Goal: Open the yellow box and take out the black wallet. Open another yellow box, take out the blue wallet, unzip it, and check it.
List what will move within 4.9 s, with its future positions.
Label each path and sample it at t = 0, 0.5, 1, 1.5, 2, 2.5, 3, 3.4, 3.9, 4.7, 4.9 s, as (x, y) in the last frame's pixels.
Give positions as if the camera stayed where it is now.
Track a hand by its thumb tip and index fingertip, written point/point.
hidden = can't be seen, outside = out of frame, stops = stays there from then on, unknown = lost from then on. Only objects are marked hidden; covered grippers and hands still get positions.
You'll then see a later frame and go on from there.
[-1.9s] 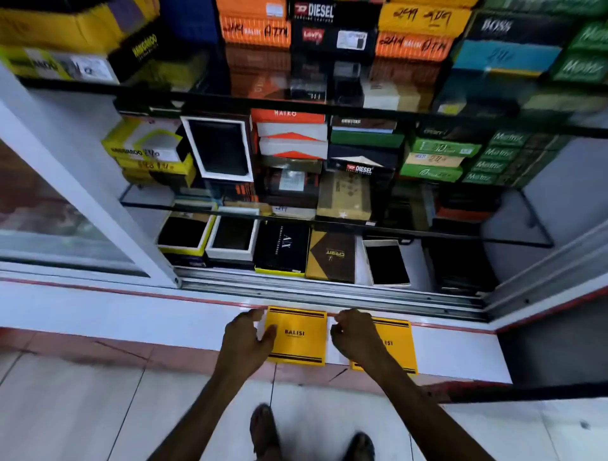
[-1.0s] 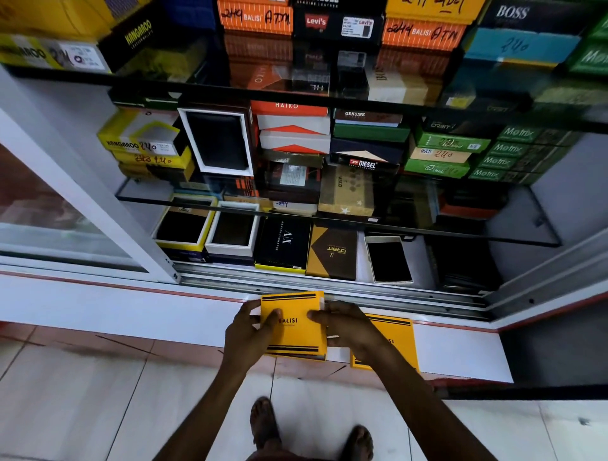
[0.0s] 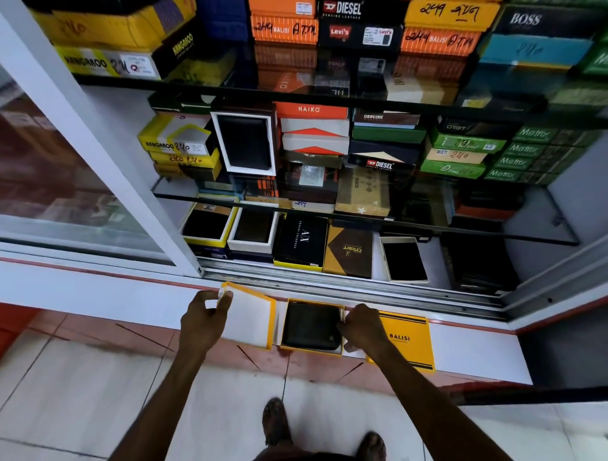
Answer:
yellow BALISI box lid: (247, 316) (268, 322) (302, 334) hidden hidden hidden hidden hidden hidden hidden hidden
yellow box tray: (312, 327) (323, 317) (306, 325) (334, 334) stops
black zip wallet: (311, 326) (321, 317) (306, 324) (341, 335) stops
yellow BALISI box lid: (401, 340) (401, 340) (401, 340) (401, 340) (407, 340) (413, 329) (380, 322) (365, 319) (357, 333) (409, 346) hidden
yellow box tray: hidden hidden hidden hidden hidden (445, 348) (445, 348) (445, 348) (457, 342) (452, 342) (445, 343)
left hand: (229, 290)/(223, 297) (248, 305)/(250, 307) (277, 309)/(278, 315) (314, 313)/(318, 311) (402, 332)/(385, 337) (413, 301)/(388, 305) (366, 284)/(357, 286) (337, 288)/(337, 288) (339, 297)/(337, 296) (376, 315)/(383, 308) (372, 320)/(375, 306)
right hand: (340, 323)/(347, 330) (352, 317)/(356, 329) (335, 329)/(336, 330) (389, 315)/(380, 320) (418, 338)/(425, 349) (415, 319)/(421, 321) (359, 336)/(368, 317) (441, 340)/(435, 349) (455, 344)/(456, 359) (441, 344)/(442, 347) (436, 347)/(437, 339)

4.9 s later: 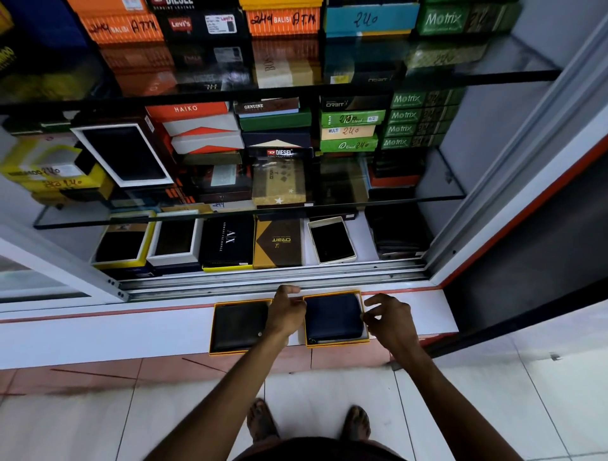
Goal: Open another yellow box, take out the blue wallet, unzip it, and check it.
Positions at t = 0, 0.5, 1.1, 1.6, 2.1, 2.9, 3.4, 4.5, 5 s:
blue zip wallet: (333, 317) (329, 322) (330, 314) (333, 289) (308, 254) (288, 289) (244, 330) (273, 272) (285, 213)
left hand: (302, 307)/(304, 292) (304, 316)/(302, 299) (320, 301)/(311, 311) (307, 285)/(314, 298) (296, 266)/(305, 266) (265, 280)/(290, 277) (279, 274)/(306, 278) (262, 239)/(274, 241) (271, 211)/(274, 221)
right hand: (365, 318)/(366, 310) (352, 337)/(341, 301) (354, 312)/(343, 301) (362, 268)/(368, 245) (290, 297)/(314, 285) (343, 240)/(340, 234) (300, 240)/(300, 229) (320, 219)/(313, 219) (324, 229)/(321, 227)

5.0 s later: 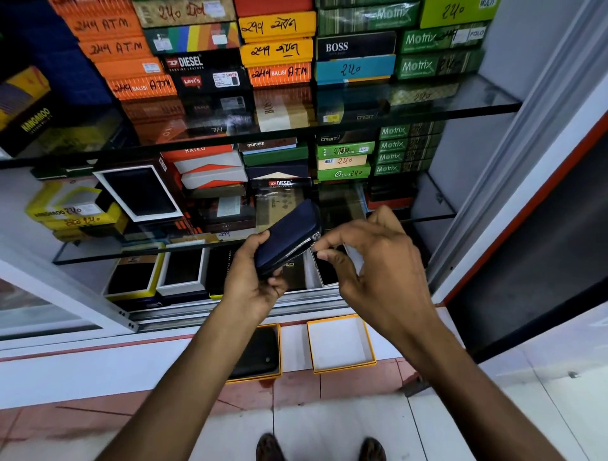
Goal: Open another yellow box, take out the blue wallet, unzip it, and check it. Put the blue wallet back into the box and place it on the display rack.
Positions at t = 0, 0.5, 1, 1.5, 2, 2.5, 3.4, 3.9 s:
blue zip wallet: (288, 239) (315, 240) (309, 226) (324, 249) (334, 267) (338, 329) (339, 343) (340, 343)
left hand: (274, 237)/(277, 246) (306, 250)/(305, 247) (300, 230)/(298, 228) (297, 262)/(308, 262) (279, 262)/(285, 239) (314, 332)/(316, 325) (330, 369)/(310, 338) (319, 346)/(311, 348)
right hand: (324, 251)/(320, 249) (346, 252)/(348, 229) (331, 256)/(349, 234) (378, 212)/(349, 219) (366, 259)/(369, 240) (357, 323)/(359, 320) (356, 354)/(362, 328) (359, 347)/(365, 326)

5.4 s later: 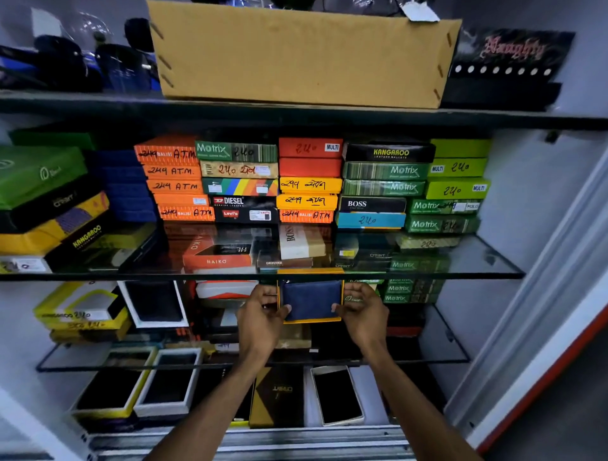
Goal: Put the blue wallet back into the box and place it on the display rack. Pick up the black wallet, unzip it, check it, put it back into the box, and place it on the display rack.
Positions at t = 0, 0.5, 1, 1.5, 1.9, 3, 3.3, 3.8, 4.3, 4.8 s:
black zip wallet: outside outside outside outside outside outside outside outside (227, 415) (267, 380)
left hand: (290, 309)/(281, 294) (292, 310)/(277, 293) (235, 413)/(232, 417) outside outside (215, 456)/(224, 454) outside/(229, 452) outside (217, 396)/(233, 395) (250, 370)/(266, 377)
right hand: (333, 308)/(344, 291) (333, 312)/(345, 291) (292, 403)/(290, 400) outside outside (260, 431)/(260, 434) (256, 410)/(245, 400) (256, 437)/(242, 422) (268, 418)/(263, 392) (264, 434)/(283, 426)

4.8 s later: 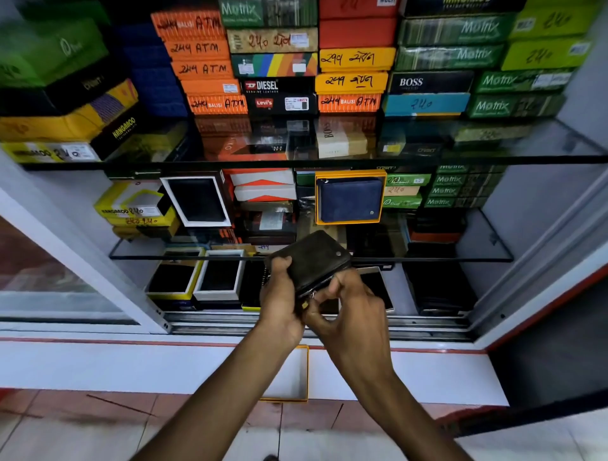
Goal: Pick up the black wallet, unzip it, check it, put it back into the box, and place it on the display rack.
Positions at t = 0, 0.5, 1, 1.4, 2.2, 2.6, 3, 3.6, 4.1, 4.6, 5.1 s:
black zip wallet: (312, 263) (315, 257) (307, 242) (305, 263) (325, 367) (325, 304) (328, 279) (326, 265) (289, 316) (271, 368) (274, 372)
left hand: (294, 258)/(308, 264) (297, 259)/(311, 260) (291, 256)/(321, 257) (287, 263)/(313, 261) (313, 318)/(313, 328) (307, 284)/(313, 290) (298, 263)/(305, 262) (276, 269)/(278, 262) (260, 312)/(261, 296) (253, 360)/(249, 363) (257, 365)/(248, 364)
right hand: (311, 304)/(330, 296) (328, 296)/(341, 287) (319, 303)/(308, 300) (339, 306)/(325, 293) (315, 279)/(322, 258) (376, 252)/(355, 269) (363, 290)/(353, 276) (371, 296)/(367, 284) (318, 327)/(326, 300) (294, 368)/(299, 364) (290, 367)/(306, 365)

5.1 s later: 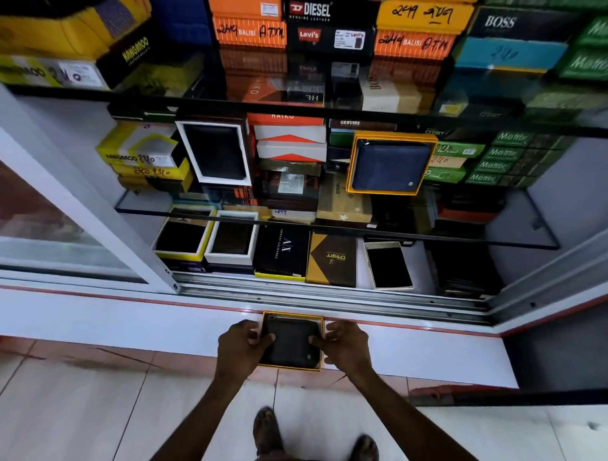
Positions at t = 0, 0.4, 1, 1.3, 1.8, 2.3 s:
yellow box tray: (291, 341) (289, 313) (305, 166) (303, 165) (305, 158) (304, 157)
black zip wallet: (291, 342) (287, 313) (302, 170) (302, 170) (303, 163) (303, 160)
left hand: (271, 333)/(261, 330) (266, 311)/(256, 305) (275, 174)/(263, 161) (281, 169)/(276, 162) (279, 161)/(277, 158) (283, 162)/(274, 152)
right hand: (306, 338)/(322, 336) (316, 316)/(325, 309) (338, 174)/(351, 159) (334, 171)/(343, 161) (338, 164)/(336, 153) (334, 168)/(335, 155)

